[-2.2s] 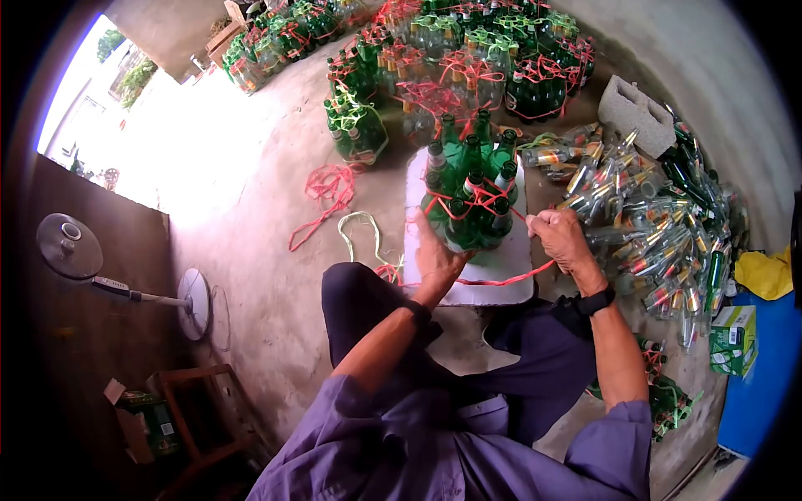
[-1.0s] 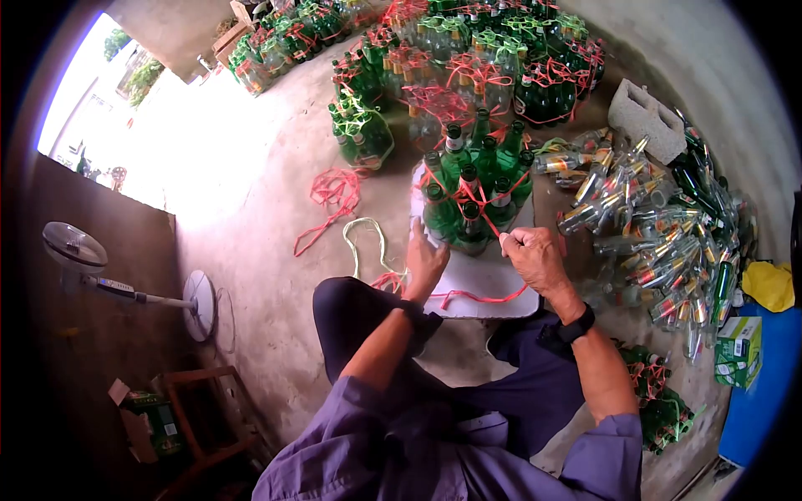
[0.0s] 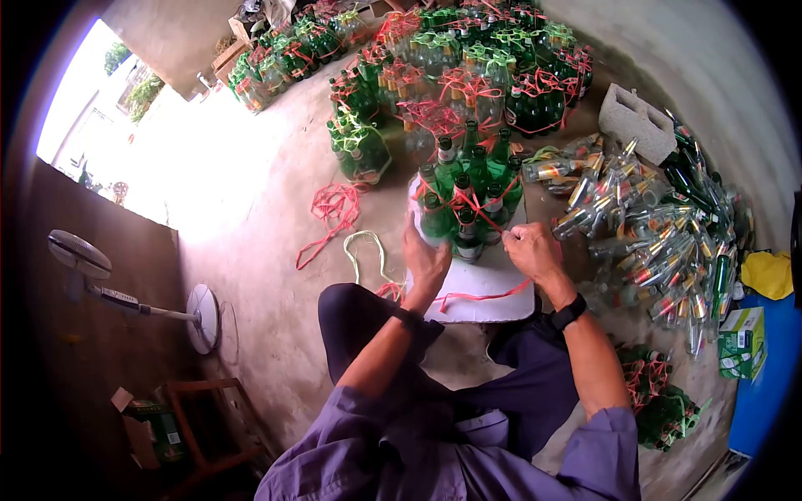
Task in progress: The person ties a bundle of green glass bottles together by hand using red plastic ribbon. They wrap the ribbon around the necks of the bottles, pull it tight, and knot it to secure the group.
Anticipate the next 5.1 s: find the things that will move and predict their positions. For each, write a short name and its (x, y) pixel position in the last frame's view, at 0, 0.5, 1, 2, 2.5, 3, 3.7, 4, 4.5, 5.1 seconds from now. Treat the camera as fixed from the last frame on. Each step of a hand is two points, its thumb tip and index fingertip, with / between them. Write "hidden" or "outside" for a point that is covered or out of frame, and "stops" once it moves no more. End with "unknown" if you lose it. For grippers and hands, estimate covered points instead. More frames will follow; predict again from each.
bundle of green glass bottles: (469, 194) (486, 190) (484, 192) (474, 184) (470, 178) (473, 176) (473, 178) (474, 178) (477, 189) (475, 185)
red plastic ribbon: (499, 228) (500, 231) (505, 230) (508, 182) (500, 175) (505, 196) (494, 249) (495, 249) (499, 184) (498, 178)
left hand: (441, 236)/(409, 212) (482, 224)/(465, 177) (480, 219)/(478, 178) (476, 216)/(473, 178) (475, 213)/(478, 179) (474, 210)/(479, 176) (496, 193)/(509, 155) (499, 192)/(515, 153) (473, 169)/(488, 147) (471, 133)/(476, 133)
right hand: (506, 229)/(515, 242) (505, 232)/(513, 241) (513, 232)/(521, 242) (520, 174)/(528, 179) (505, 162)/(514, 171) (508, 192)/(515, 206) (504, 194)/(510, 202) (500, 185)/(514, 203) (506, 190)/(516, 212) (509, 189)/(507, 203)

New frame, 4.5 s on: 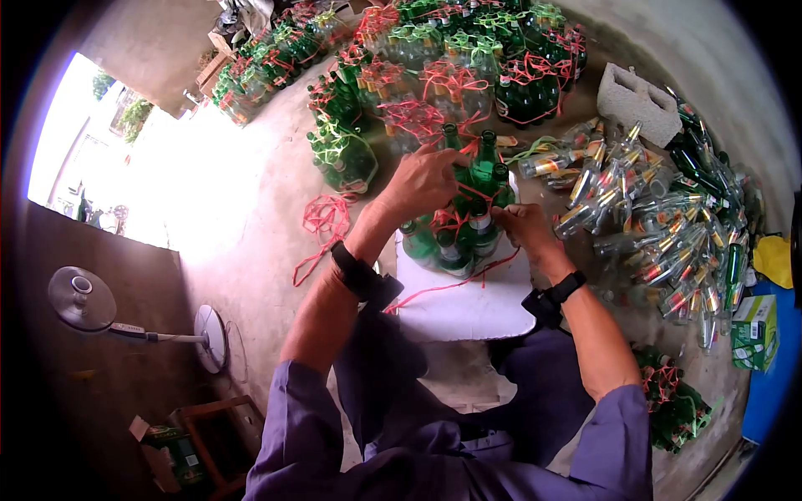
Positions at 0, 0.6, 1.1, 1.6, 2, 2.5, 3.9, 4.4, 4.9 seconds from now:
bundle of green glass bottles: (457, 210) (456, 204) (456, 208) (450, 217) (438, 224) (439, 227) (444, 213) (443, 224) (440, 232)
red plastic ribbon: (484, 200) (482, 194) (491, 208) (495, 227) (498, 234) (499, 221) (496, 234) (483, 261) (467, 273)
left hand: (451, 188)/(467, 159) (447, 144)/(453, 142) (444, 155)/(452, 145) (462, 234)/(452, 189) (440, 238)/(431, 192) (440, 236)/(435, 192) (450, 240)/(382, 221) (413, 240)/(367, 187) (414, 244)/(383, 197)
right hand: (494, 205)/(507, 228) (497, 204)/(495, 220) (506, 226)/(511, 236) (498, 235)/(506, 241) (504, 241)/(512, 247) (515, 233)/(524, 238) (505, 245)/(516, 249) (492, 272)/(505, 278) (468, 283)/(476, 290)

